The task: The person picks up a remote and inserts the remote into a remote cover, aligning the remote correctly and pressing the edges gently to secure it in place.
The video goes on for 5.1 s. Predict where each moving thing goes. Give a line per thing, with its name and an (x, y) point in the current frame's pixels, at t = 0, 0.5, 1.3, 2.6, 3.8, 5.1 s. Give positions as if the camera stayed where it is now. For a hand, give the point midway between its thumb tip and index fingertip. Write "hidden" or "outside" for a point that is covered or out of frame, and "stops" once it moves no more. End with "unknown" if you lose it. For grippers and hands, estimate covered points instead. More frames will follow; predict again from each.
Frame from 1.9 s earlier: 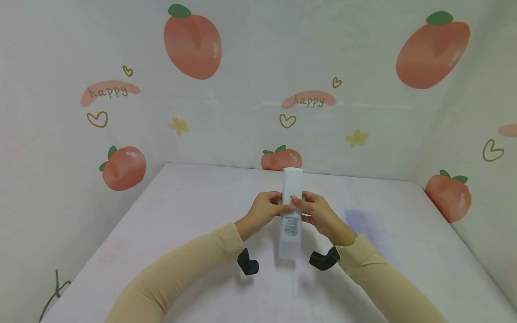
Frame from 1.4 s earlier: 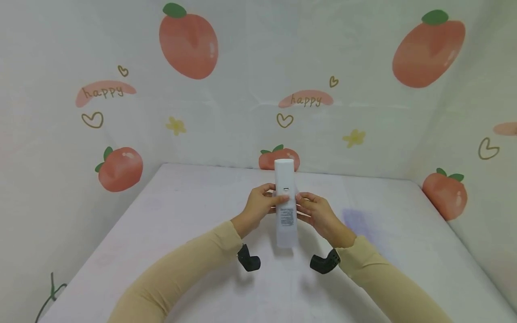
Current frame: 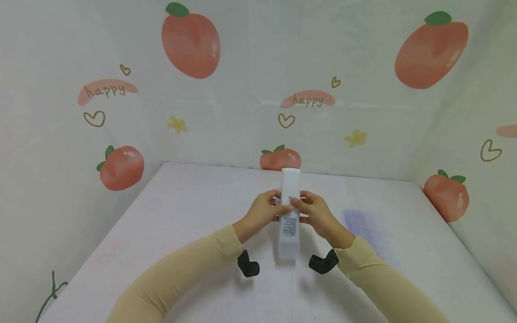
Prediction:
left hand: (288, 204) (282, 200) (279, 197) (287, 194) (289, 198) (283, 201)

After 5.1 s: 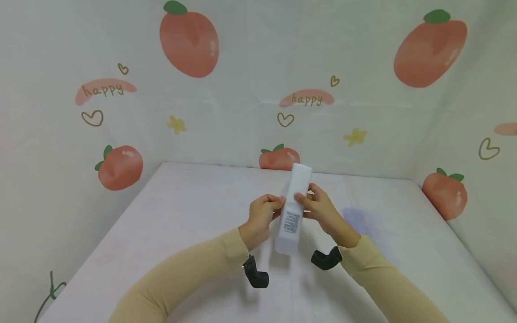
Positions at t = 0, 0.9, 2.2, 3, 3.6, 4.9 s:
white remote in translucent cover: (294, 208) (293, 204) (284, 203) (285, 206) (291, 207) (291, 203)
left hand: (282, 201) (281, 192) (284, 192) (285, 197) (280, 190) (279, 185)

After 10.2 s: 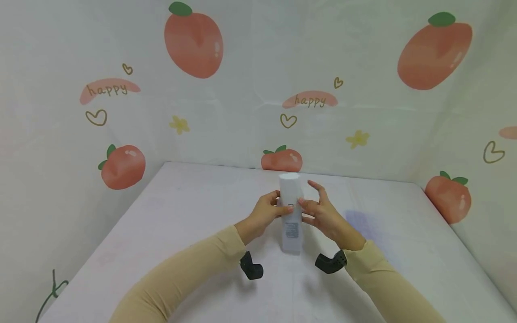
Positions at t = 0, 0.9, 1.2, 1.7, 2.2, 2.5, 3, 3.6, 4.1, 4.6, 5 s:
right hand: (300, 194) (297, 193) (295, 197) (297, 191) (296, 201) (297, 197) (293, 200) (290, 204) (295, 198) (295, 197) (294, 203)

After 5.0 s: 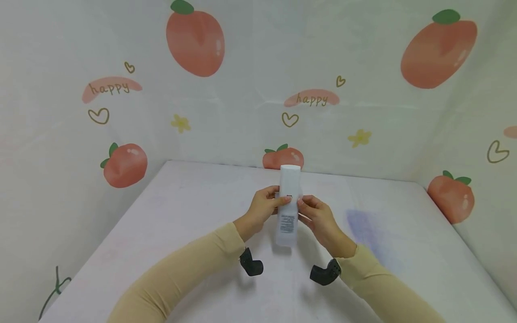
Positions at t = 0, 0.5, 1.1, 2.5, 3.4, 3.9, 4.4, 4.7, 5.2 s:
right hand: (295, 202) (298, 193) (293, 190) (297, 195) (292, 191) (291, 195) (297, 197) (298, 196) (298, 190)

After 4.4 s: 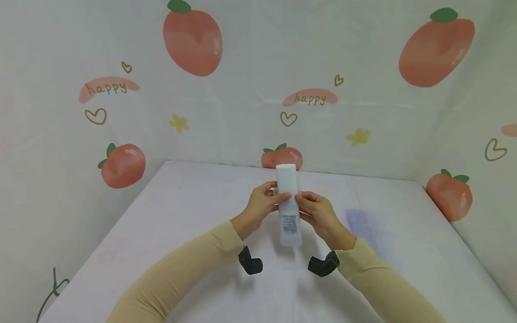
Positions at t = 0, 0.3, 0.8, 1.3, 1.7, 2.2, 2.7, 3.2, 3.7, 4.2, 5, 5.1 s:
white remote in translucent cover: (288, 205) (288, 206) (289, 211) (286, 210) (290, 211) (291, 212) (289, 218) (297, 214) (294, 216) (287, 210) (292, 213) (290, 213)
left hand: (285, 190) (285, 190) (286, 195) (287, 200) (282, 196) (281, 202) (283, 196) (286, 191) (292, 206) (286, 196) (292, 199) (292, 199)

